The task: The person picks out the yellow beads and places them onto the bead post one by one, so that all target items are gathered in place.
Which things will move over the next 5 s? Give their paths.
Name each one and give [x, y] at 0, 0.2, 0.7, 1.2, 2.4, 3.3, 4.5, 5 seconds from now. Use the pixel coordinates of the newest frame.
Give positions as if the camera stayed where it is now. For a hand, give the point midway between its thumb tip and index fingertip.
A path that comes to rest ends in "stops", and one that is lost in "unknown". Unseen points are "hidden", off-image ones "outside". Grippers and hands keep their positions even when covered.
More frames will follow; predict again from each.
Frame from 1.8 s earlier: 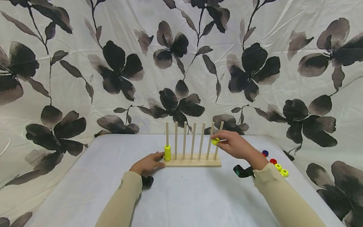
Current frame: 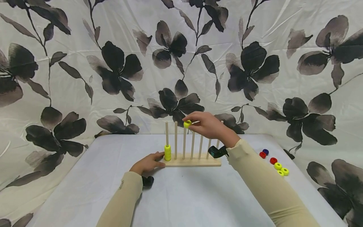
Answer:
yellow bead: [187, 124] [185, 123] [179, 120] [172, 118] [167, 120] [167, 144] stops
right hand: [181, 125] [178, 123] [173, 120] [165, 119] [161, 120] [165, 120] [198, 128] [217, 135]

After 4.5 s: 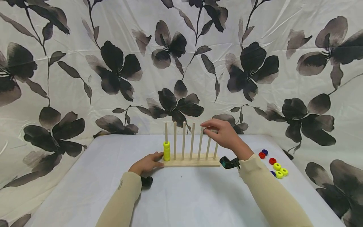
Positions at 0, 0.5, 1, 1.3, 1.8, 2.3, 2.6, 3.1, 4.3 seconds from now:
right hand: [198, 128] [217, 136] [230, 143] [239, 148] [250, 156] [259, 162] [263, 166] [266, 168] [268, 172]

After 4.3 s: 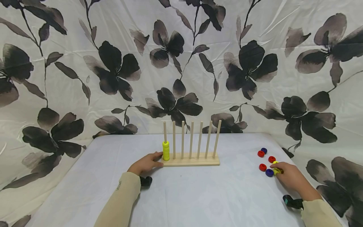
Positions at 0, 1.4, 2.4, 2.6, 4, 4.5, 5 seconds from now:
yellow bead: [277, 171] [249, 158] [227, 151] [223, 149] [197, 135] [189, 132] [181, 126]
right hand: [267, 170] [240, 156] [219, 151] [215, 149] [190, 135] [183, 132] [175, 127]

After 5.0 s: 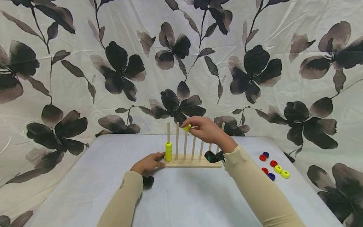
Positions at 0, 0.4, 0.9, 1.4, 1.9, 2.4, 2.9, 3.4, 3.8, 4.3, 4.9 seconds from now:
yellow bead: [187, 127] [180, 123] [175, 120] [171, 118] [169, 120] [168, 121] [168, 122] [169, 141] stops
right hand: [180, 128] [174, 123] [169, 120] [165, 119] [163, 120] [163, 121] [163, 122] [163, 123] [164, 123] [170, 123] [185, 126]

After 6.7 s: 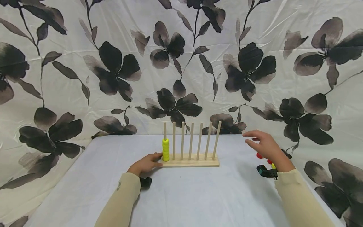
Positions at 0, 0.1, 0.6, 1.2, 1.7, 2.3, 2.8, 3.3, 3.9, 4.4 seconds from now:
yellow bead: [281, 171] [281, 171] [281, 171] [281, 171] [281, 171] [281, 171] [281, 171] [278, 167] [268, 162] [257, 154]
right hand: [238, 138] [241, 140] [252, 148] [264, 158] [270, 167] [274, 170] [273, 171] [269, 168] [259, 161] [248, 153]

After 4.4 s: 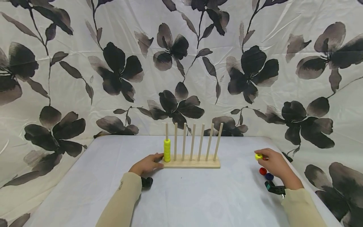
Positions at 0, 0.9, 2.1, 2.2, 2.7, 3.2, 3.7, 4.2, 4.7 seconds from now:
yellow bead: [259, 156] [244, 146] [218, 134] [216, 133] [206, 129] [195, 126] [187, 121] [180, 119] [174, 118]
right hand: [250, 156] [236, 145] [211, 134] [210, 133] [200, 129] [190, 126] [181, 121] [174, 118] [168, 118]

